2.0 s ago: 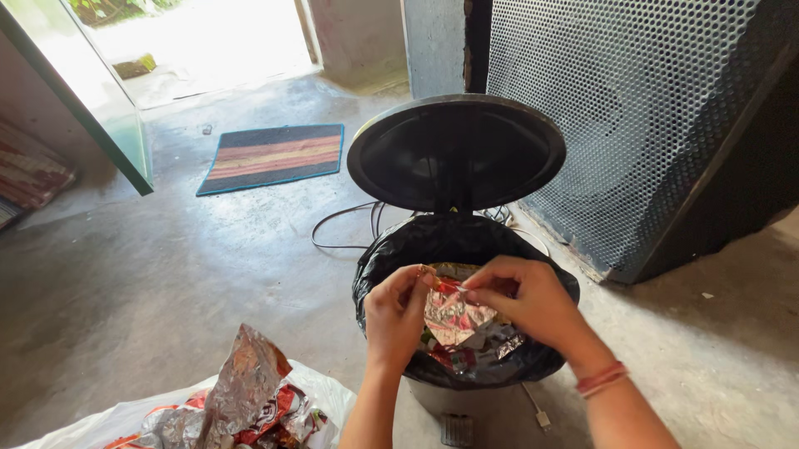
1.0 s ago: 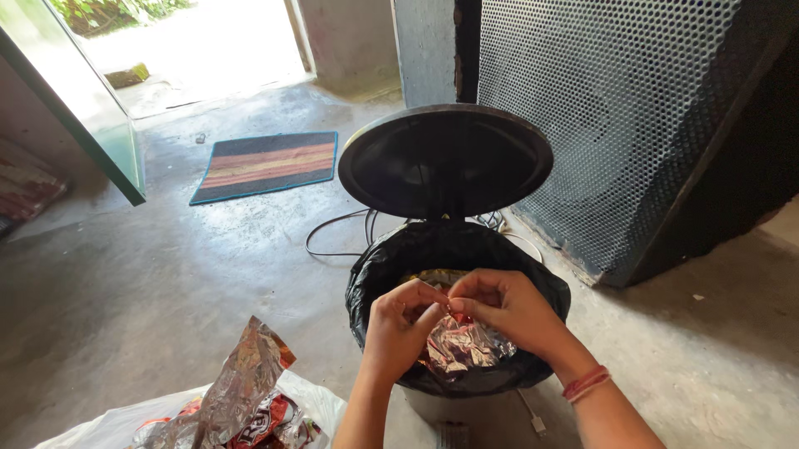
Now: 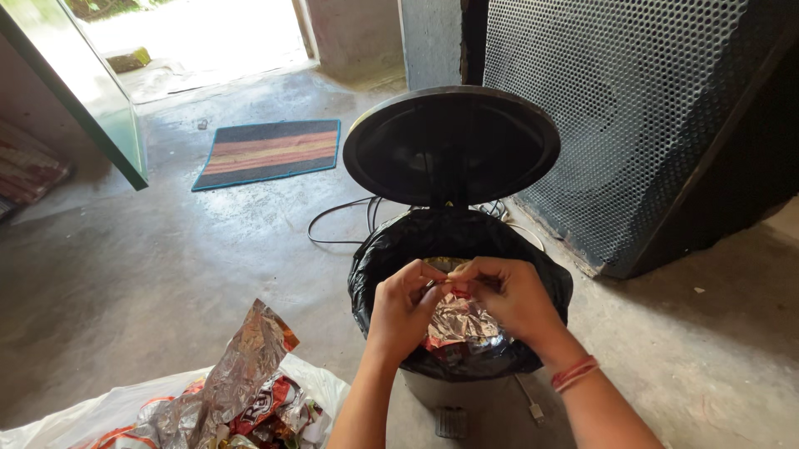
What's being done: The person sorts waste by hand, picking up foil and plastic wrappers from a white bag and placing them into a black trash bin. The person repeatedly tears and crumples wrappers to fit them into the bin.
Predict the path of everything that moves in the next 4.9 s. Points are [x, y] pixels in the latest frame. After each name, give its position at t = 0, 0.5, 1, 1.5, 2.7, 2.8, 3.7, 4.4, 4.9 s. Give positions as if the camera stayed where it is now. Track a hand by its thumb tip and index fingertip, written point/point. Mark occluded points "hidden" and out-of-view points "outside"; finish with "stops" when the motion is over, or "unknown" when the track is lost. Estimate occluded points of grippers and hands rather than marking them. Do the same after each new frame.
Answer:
red and silver foil wrapper: [459, 316] [456, 315] [463, 323] [456, 303] [453, 302] [452, 299] stops
left hand: [448, 287]/[440, 281] [443, 287]/[440, 283] [450, 297]/[445, 294] [448, 285]/[442, 263] [442, 280]/[445, 270] [439, 277]/[441, 267] [442, 280]/[433, 281] [450, 290]/[448, 285] [447, 284]/[445, 275]

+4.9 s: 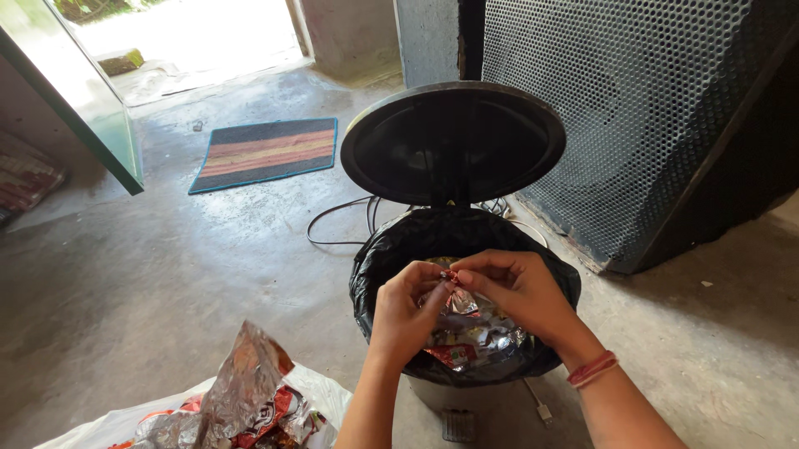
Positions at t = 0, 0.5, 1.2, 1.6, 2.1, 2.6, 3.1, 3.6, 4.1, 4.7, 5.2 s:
red and silver foil wrapper: [458, 294] [443, 275] [423, 278] [426, 274] [418, 273] [427, 276] [436, 300] [444, 302] [434, 307] [454, 313] [454, 315]
left hand: [449, 282]/[446, 273] [430, 268]/[424, 269] [408, 260]/[403, 267] [410, 262]/[406, 266] [404, 261]/[402, 263] [412, 258]/[403, 266] [428, 270]/[429, 260] [439, 274]/[442, 260] [431, 275]/[432, 265] [458, 282]/[456, 274] [460, 285]/[471, 274]
right hand: [461, 283]/[452, 267] [441, 293]/[442, 265] [441, 289]/[435, 277] [433, 282]/[443, 267] [434, 290]/[427, 270] [437, 285]/[444, 259] [442, 279]/[442, 255] [452, 277]/[450, 265] [443, 277]/[436, 264] [458, 268]/[463, 260] [469, 256]/[470, 252]

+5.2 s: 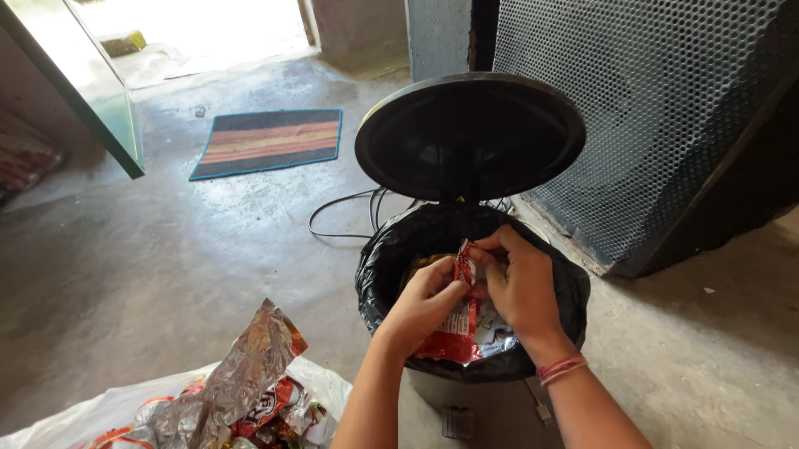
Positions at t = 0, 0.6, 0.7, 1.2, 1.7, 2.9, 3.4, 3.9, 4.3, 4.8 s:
red and silver foil wrapper: [459, 312] [444, 316] [442, 316] [458, 310] [463, 306] [463, 290] [463, 286] [467, 272] stops
left hand: [467, 282]/[478, 271] [447, 256]/[452, 262] [444, 258]/[447, 261] [453, 267]/[454, 254] [455, 264]/[464, 261] [456, 269]/[461, 261] [461, 271]/[470, 265] [473, 286]/[464, 258] [477, 284]/[486, 271] [476, 288]/[478, 269]
right hand: [476, 253]/[477, 250] [463, 271]/[461, 258] [461, 270]/[458, 256] [467, 268]/[466, 255] [464, 273]/[457, 253] [468, 272]/[460, 255] [467, 279]/[461, 261] [470, 272]/[465, 259] [468, 271]/[468, 253] [470, 266]/[467, 239]

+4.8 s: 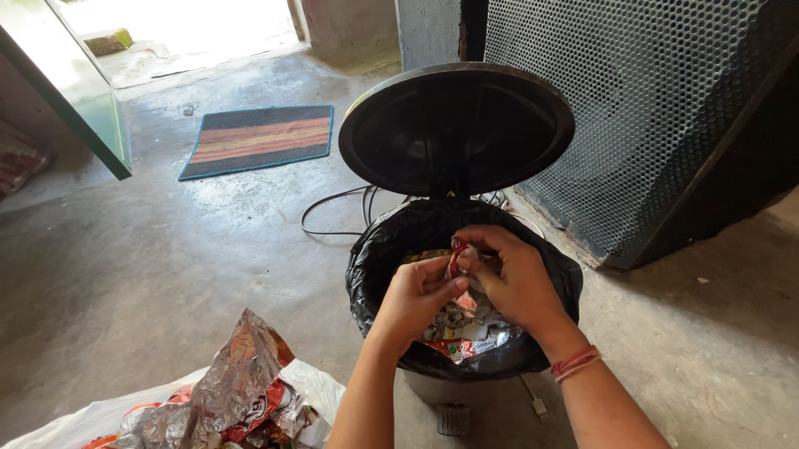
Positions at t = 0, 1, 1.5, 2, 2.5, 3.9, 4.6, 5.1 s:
red and silver foil wrapper: [462, 264] [456, 288] [453, 263] [451, 270] [456, 269] hidden hidden hidden
left hand: [468, 284]/[470, 264] [452, 253]/[462, 258] [453, 266]/[452, 252] [453, 271]/[459, 249] [449, 262]/[452, 252] [224, 371]/[205, 340] [190, 434]/[192, 437] [268, 389]/[263, 380]
right hand: [461, 262]/[458, 235] [464, 266]/[457, 249] [464, 260]/[455, 247] [461, 265]/[455, 250] [461, 270]/[457, 243] [484, 246]/[479, 236] [482, 247]/[476, 239] [488, 258]/[488, 246]

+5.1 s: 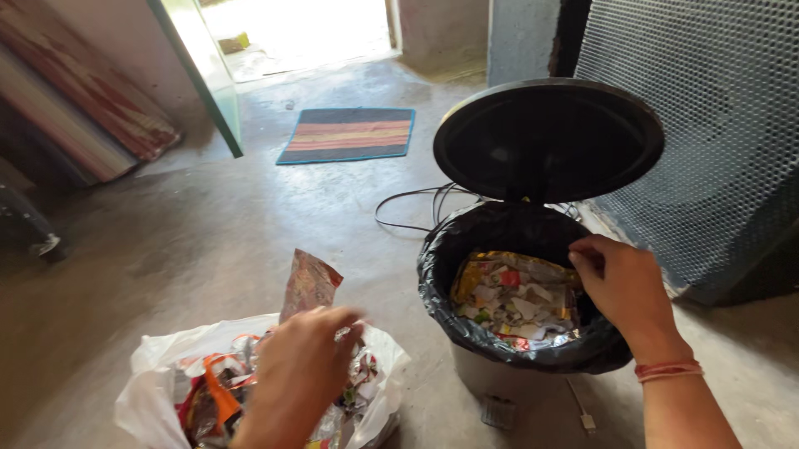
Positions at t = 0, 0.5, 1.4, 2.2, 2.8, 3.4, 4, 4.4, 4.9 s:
large yellow foil-lined wrapper: [518, 279] [530, 270] [571, 242] [558, 280] [580, 239] [593, 251] [545, 225] [512, 186] [564, 180]
left hand: [361, 328]/[356, 321] [475, 259]/[481, 244] [486, 264]/[467, 221] [483, 254]/[472, 243] [478, 245]/[486, 238] [462, 246]/[474, 238] [477, 246]/[470, 228] [559, 257]/[538, 259] [471, 239]/[478, 254]
right hand: [572, 257]/[573, 246] [561, 292]/[565, 262] [619, 239]/[614, 227] [606, 268]/[598, 255] [665, 243]/[660, 232] [688, 251]/[684, 242] [630, 236]/[631, 228] [592, 232]/[593, 229] [546, 264]/[546, 248]

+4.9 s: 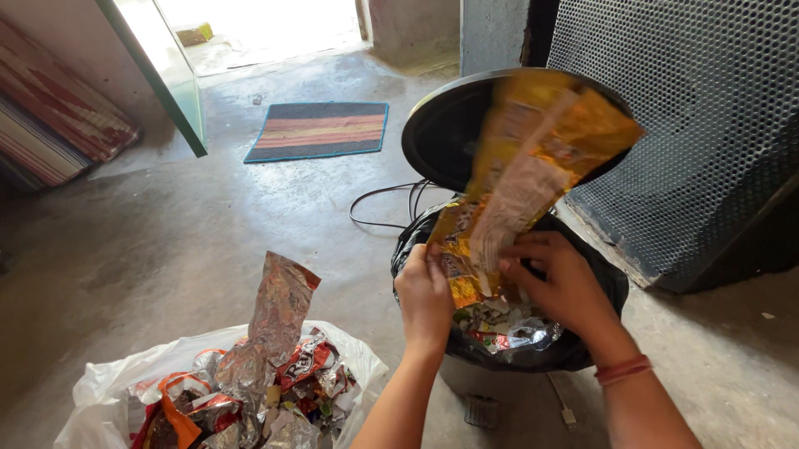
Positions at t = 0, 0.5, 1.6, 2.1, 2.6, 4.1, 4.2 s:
large yellow foil-lined wrapper: [522, 181] [515, 189] [483, 213] [535, 200] [531, 206] [549, 247] [533, 247]
left hand: [432, 244]/[441, 258] [431, 244]/[440, 261] [496, 271]/[485, 276] [463, 254]/[456, 267] [480, 258]/[471, 266] [472, 258]/[466, 265] [477, 262]/[472, 265]
right hand: [508, 265]/[507, 249] [500, 299]/[495, 280] [523, 261]/[525, 254] [629, 230]/[633, 232] [555, 255]/[566, 228] [630, 234]/[646, 229] [621, 233]/[641, 218]

